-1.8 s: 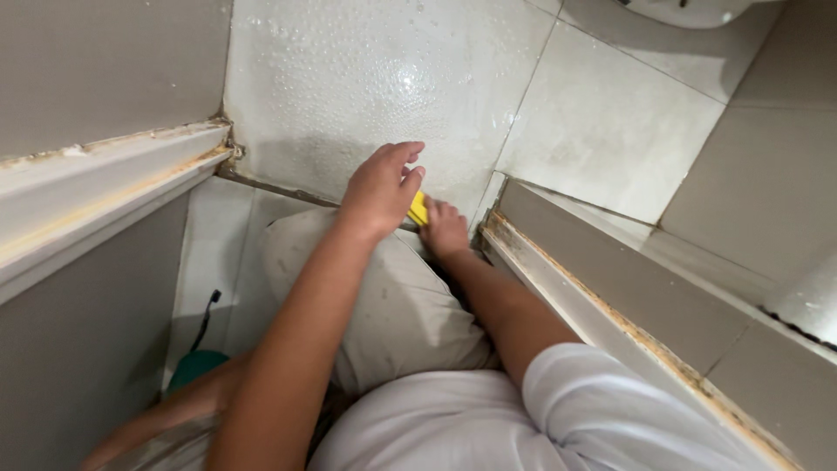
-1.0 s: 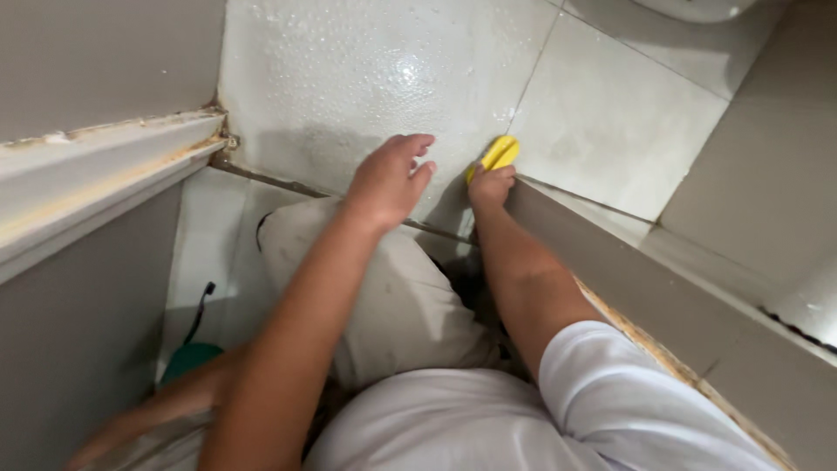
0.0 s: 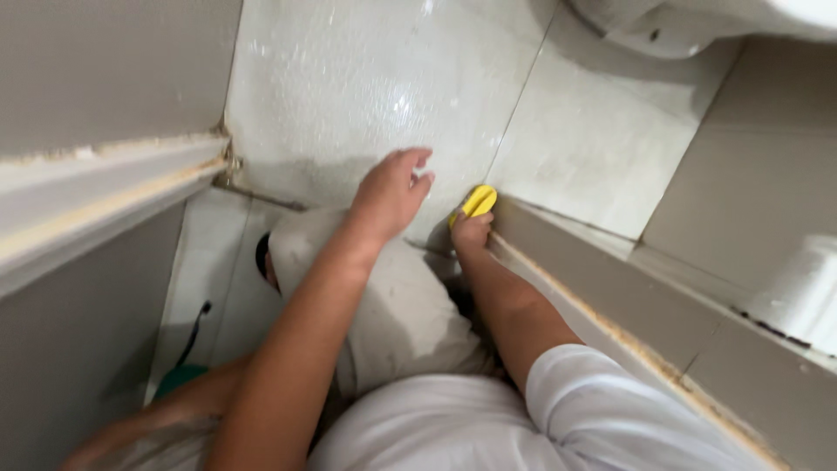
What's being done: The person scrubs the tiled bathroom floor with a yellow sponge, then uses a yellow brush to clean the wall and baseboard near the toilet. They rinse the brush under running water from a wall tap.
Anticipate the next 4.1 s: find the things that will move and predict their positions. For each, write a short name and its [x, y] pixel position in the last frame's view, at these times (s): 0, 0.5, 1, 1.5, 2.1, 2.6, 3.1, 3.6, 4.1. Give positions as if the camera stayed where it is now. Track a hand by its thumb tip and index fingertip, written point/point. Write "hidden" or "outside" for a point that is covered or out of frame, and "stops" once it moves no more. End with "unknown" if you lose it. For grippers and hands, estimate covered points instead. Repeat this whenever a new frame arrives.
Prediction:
yellow scrub brush: [477, 204] [506, 160] [424, 165] [501, 144] [516, 125] [498, 133] [460, 123] [420, 163] [508, 87]
left hand: [429, 174]/[427, 152] [430, 176]/[427, 152] [428, 163]/[422, 138] [430, 157]/[426, 132] [410, 143]/[404, 123] [416, 152]/[410, 132] [427, 160]/[424, 137] [398, 140]/[392, 122] [407, 156]/[402, 134]
right hand: [459, 208]/[487, 212] [486, 163]/[515, 164] [429, 190]/[444, 160] [481, 161]/[507, 161] [500, 140]/[531, 128] [490, 152]/[515, 136] [457, 142]/[485, 124] [419, 186]/[437, 158] [491, 103]/[520, 97]

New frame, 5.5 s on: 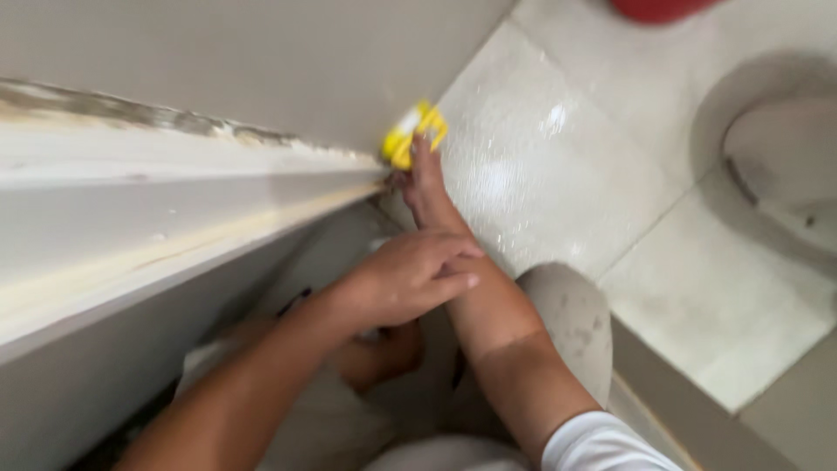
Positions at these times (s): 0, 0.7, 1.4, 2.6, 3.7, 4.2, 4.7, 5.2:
yellow scrub brush: [413, 135] [418, 56] [361, 42] [429, 131] outside outside [425, 93] [367, 59]
left hand: [474, 281]/[476, 252] [505, 278]/[514, 250] [526, 283]/[538, 243] [444, 208]/[448, 175] [468, 215]/[477, 183] [458, 172]/[467, 138] [422, 135]/[423, 96] [470, 181]/[478, 146]
right hand: [412, 135]/[407, 136] [395, 96]/[423, 72] [340, 102]/[393, 46] [423, 124]/[417, 129] [476, 16]/[504, 1] outside [413, 105]/[427, 101] [348, 113]/[397, 73]

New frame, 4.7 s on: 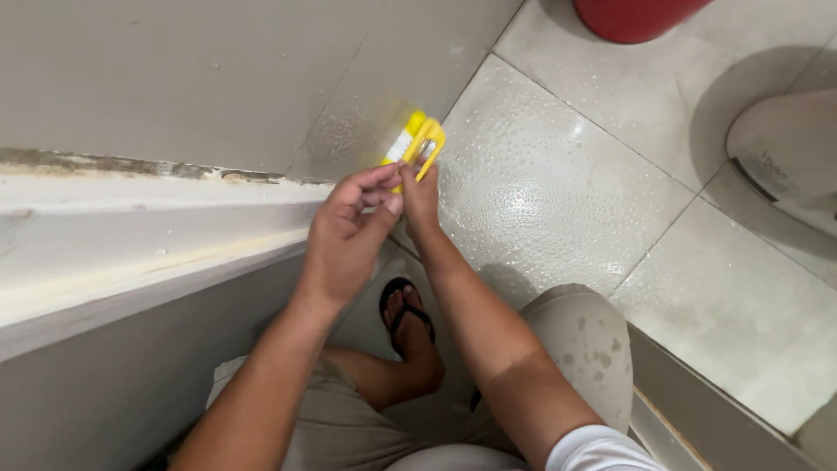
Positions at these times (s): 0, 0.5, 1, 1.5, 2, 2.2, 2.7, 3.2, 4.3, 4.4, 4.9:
yellow scrub brush: [415, 148] [349, 139] [366, 118] [415, 159] [417, 145] [401, 160] [421, 174] [435, 145] [441, 113] [451, 102] [442, 113]
left hand: [396, 205]/[395, 171] [439, 244]/[445, 211] [442, 254]/[448, 224] [423, 227]/[431, 195] [478, 185]/[477, 147] [497, 183]/[496, 151] [461, 243]/[466, 204] [451, 169]/[456, 136] [497, 136]/[503, 112] [500, 156]/[505, 132] [482, 136]/[488, 110]
right hand: [403, 161]/[418, 154] [337, 186]/[378, 146] [349, 165]/[382, 136] [397, 174]/[401, 175] [406, 163]/[409, 163] [401, 206]/[393, 180] [408, 191]/[438, 194] [427, 149]/[453, 159] [437, 113]/[463, 106] [448, 101]/[476, 97] [437, 114]/[467, 103]

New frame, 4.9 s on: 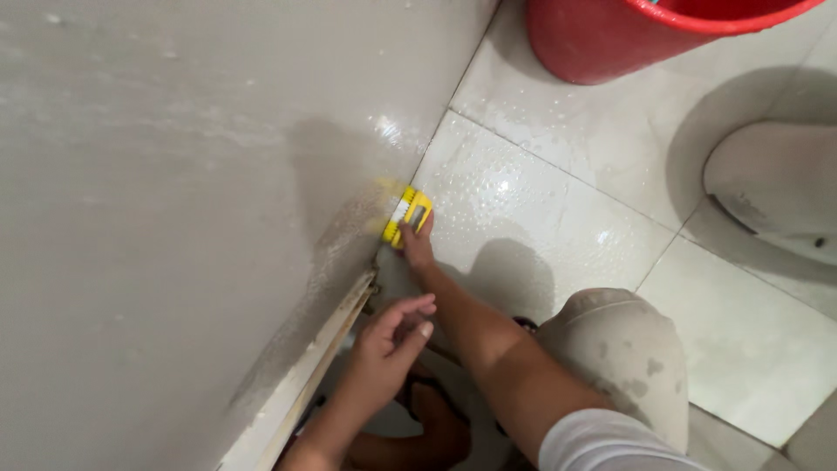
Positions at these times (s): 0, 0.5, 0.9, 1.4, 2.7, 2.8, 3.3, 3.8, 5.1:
yellow scrub brush: [408, 216] [426, 160] [448, 118] [429, 147] [421, 145] [418, 161] [450, 94] [421, 139] [438, 119]
left hand: [430, 326]/[433, 297] [429, 310]/[431, 281] [430, 310]/[432, 283] [425, 306]/[429, 276] [416, 299]/[420, 270] [414, 299]/[416, 269] [413, 299]/[414, 269] [419, 306]/[424, 274] [416, 279]/[418, 250]
right hand: [403, 219]/[431, 201] [418, 167]/[451, 152] [439, 126]/[472, 115] [422, 150]/[453, 137] [417, 155]/[450, 141] [412, 167]/[441, 156] [448, 110]/[476, 97] [414, 154]/[452, 132] [427, 134]/[480, 105]

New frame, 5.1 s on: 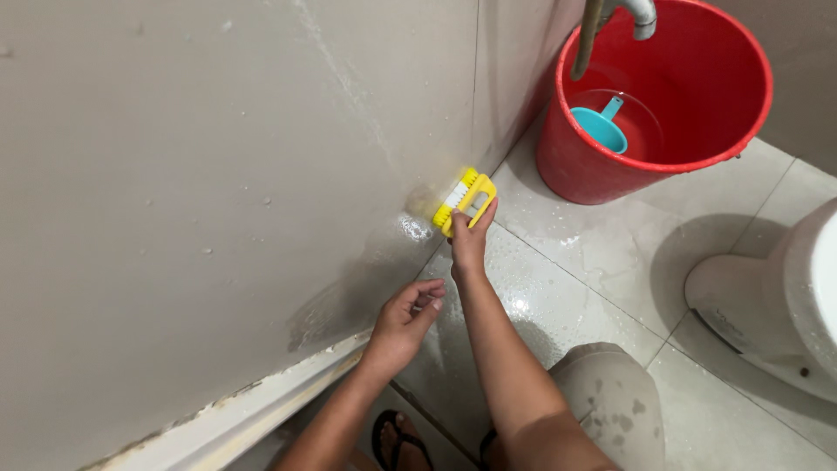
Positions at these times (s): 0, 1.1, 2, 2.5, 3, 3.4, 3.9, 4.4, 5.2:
yellow scrub brush: [466, 203] [452, 206] [484, 129] [464, 169] [454, 169] [440, 181] [391, 234] [415, 215] [355, 270]
left hand: [439, 305]/[443, 285] [430, 298]/[432, 279] [430, 305]/[433, 285] [431, 305]/[434, 285] [424, 303]/[427, 284] [426, 338]/[434, 315] [460, 411]/[479, 370] [456, 413]/[471, 372] [460, 424]/[480, 378]
right hand: [457, 211]/[497, 199] [440, 222]/[488, 203] [467, 159]/[529, 130] [445, 188]/[508, 158] [432, 197]/[497, 165] [421, 219]/[486, 178] [374, 273]/[411, 232] [396, 255]/[436, 217] [349, 303]/[378, 268]

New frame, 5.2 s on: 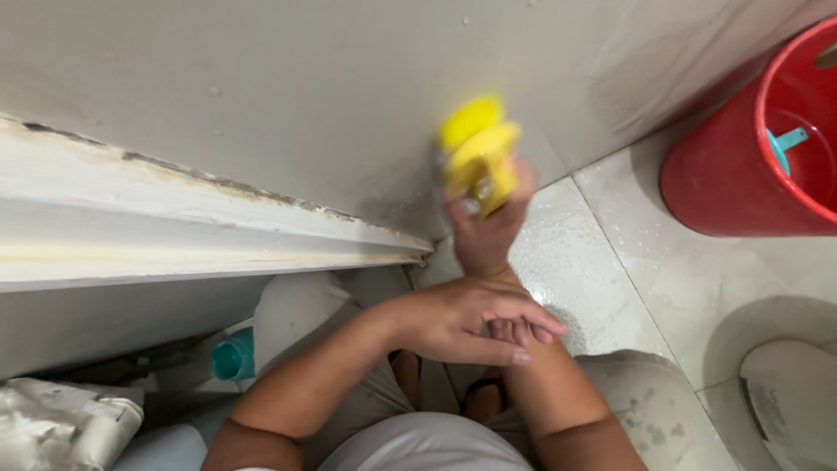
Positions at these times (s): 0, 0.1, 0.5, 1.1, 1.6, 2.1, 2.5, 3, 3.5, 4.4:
yellow scrub brush: [479, 157] [519, 137] [546, 133] [512, 191] [560, 146] [707, 60] outside [599, 63] [639, 51] [584, 95]
left hand: [523, 361]/[563, 331] [522, 359]/[560, 328] [490, 343]/[523, 309] [482, 281]/[500, 254] [491, 274]/[511, 251] [547, 249]/[572, 231] [624, 247]/[656, 220] [783, 180]/[793, 137] [659, 210]/[665, 173] [769, 89]/[778, 60]
right hand: [451, 187]/[505, 167] [464, 181]/[521, 160] [503, 167]/[567, 142] [504, 193]/[511, 196] [553, 148]/[556, 155] [702, 57]/[697, 69] outside/[789, 2] [579, 62]/[600, 79] [618, 49]/[619, 79] [564, 89]/[562, 109]

